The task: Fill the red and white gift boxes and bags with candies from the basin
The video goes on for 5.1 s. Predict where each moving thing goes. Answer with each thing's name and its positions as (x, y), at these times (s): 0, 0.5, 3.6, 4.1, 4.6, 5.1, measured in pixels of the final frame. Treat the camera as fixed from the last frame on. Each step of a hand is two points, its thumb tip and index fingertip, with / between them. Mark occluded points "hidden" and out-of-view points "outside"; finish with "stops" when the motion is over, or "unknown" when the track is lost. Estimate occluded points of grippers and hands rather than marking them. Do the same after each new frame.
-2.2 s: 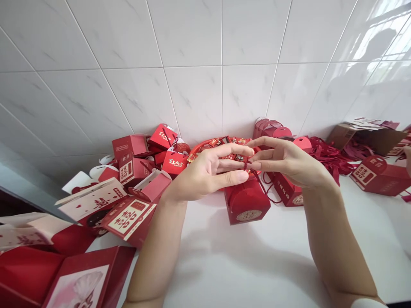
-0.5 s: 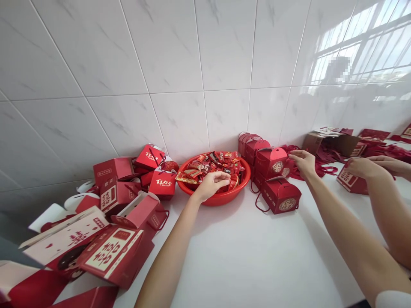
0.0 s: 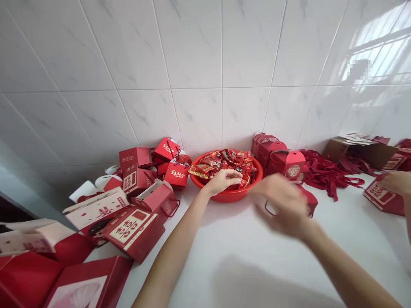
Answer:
red and white gift bag with cartoon couple: (45, 241) (45, 241) hidden hidden (208, 203) (238, 207)
right hand: (260, 201)/(254, 205) (343, 208)/(353, 227) (265, 260)/(275, 271) unknown

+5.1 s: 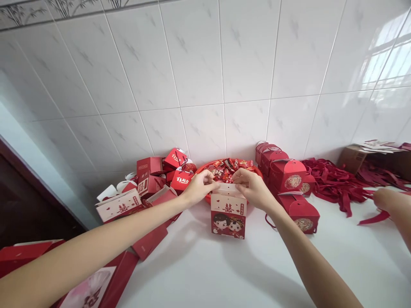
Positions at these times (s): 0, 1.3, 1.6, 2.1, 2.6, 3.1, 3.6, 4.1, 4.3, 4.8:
bunch of red and gold wrapped candies: hidden hidden hidden (225, 174) (226, 174) (228, 170) (231, 171) (243, 166) stops
right hand: (239, 186)/(233, 183) (237, 176)/(235, 175) (235, 169)/(236, 170) (229, 175)/(231, 173) (229, 175)/(231, 177) (231, 171)/(237, 176) (233, 168)/(236, 172) (244, 165)/(249, 164) (244, 165)/(247, 164) (247, 164)/(250, 163)

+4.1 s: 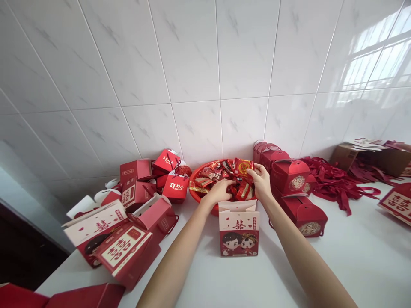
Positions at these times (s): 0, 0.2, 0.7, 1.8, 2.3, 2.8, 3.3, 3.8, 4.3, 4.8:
bunch of red and gold wrapped candies: (245, 169) (245, 168) (246, 169) (238, 173) (246, 170) (244, 174) (243, 172) (249, 183) (240, 194) (239, 197)
left hand: (229, 196)/(238, 184) (231, 199)/(240, 192) (221, 175)/(224, 168) (226, 176)/(227, 168) (220, 189)/(225, 183) (234, 175)/(232, 180) (231, 179)/(233, 174) (237, 206)/(237, 207) (239, 218)/(242, 203) (239, 219)/(241, 204)
right hand: (246, 167)/(251, 165) (247, 168)/(248, 165) (250, 166)/(252, 165) (239, 173)/(244, 166) (248, 168)/(257, 163) (246, 170)/(247, 167) (244, 168)/(247, 164) (244, 182)/(248, 175) (232, 193)/(236, 189) (229, 192)/(245, 193)

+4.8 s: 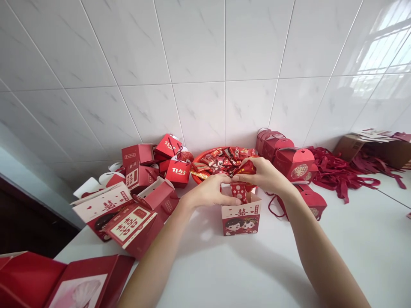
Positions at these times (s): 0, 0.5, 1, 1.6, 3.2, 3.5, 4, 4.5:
red and white gift bag with cartoon couple: (241, 214) (240, 214) (241, 213) (240, 211) (328, 179) stops
bunch of red and gold wrapped candies: (243, 182) (243, 194) hidden hidden hidden hidden hidden hidden
left hand: (242, 203)/(243, 189) (241, 204)/(243, 189) (234, 202)/(246, 182) (226, 196)/(230, 198) (237, 186)/(235, 186) (237, 187)/(235, 186) (185, 172)/(188, 170) (179, 164)/(180, 157)
right hand: (233, 177)/(249, 178) (233, 188)/(233, 188) (247, 173)/(249, 174) (246, 200)/(262, 195) (320, 167)/(320, 167) (322, 148)/(322, 150) (248, 189)/(243, 188) (244, 193)/(239, 190)

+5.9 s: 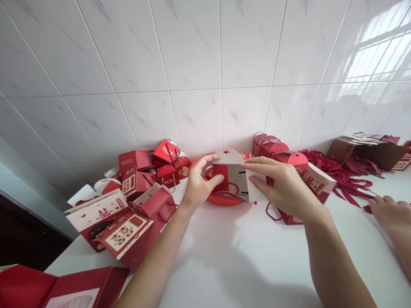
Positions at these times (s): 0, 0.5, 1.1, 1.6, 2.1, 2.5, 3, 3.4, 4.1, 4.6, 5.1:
red gift box with rounded flaps and white interior: (230, 179) (239, 189) (233, 221) (235, 226) stops
bunch of red patterned wrapped candies: hidden hidden hidden hidden hidden (226, 170) (238, 169) (242, 167) (245, 167) stops
left hand: (225, 172)/(220, 158) (210, 197)/(227, 174) (209, 222)/(230, 192) (216, 182)/(221, 177) (213, 180)/(220, 174) (220, 174)/(225, 171) (209, 167)/(211, 162) (211, 176)/(209, 161) (219, 186)/(221, 177) (213, 182)/(219, 183) (234, 194)/(238, 186)
right hand: (254, 175)/(236, 167) (260, 179)/(245, 176) (254, 212)/(239, 204) (236, 175)/(231, 174) (231, 181)/(225, 174) (228, 177)/(227, 168) (238, 164)/(241, 166) (240, 162)/(244, 167) (242, 160)/(244, 165) (242, 162)/(243, 163) (247, 160)/(248, 161)

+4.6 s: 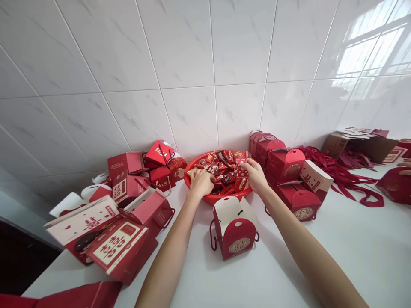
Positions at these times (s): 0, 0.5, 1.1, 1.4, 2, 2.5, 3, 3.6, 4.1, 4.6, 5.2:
left hand: (210, 184)/(216, 184) (232, 195)/(235, 186) (229, 180)/(232, 177) (224, 168)/(223, 165) (221, 166)/(221, 158) (228, 183)/(233, 180) (229, 185)/(232, 182) (231, 177)/(233, 179) (228, 171)/(231, 167) (226, 167)/(228, 162) (232, 171)/(230, 160)

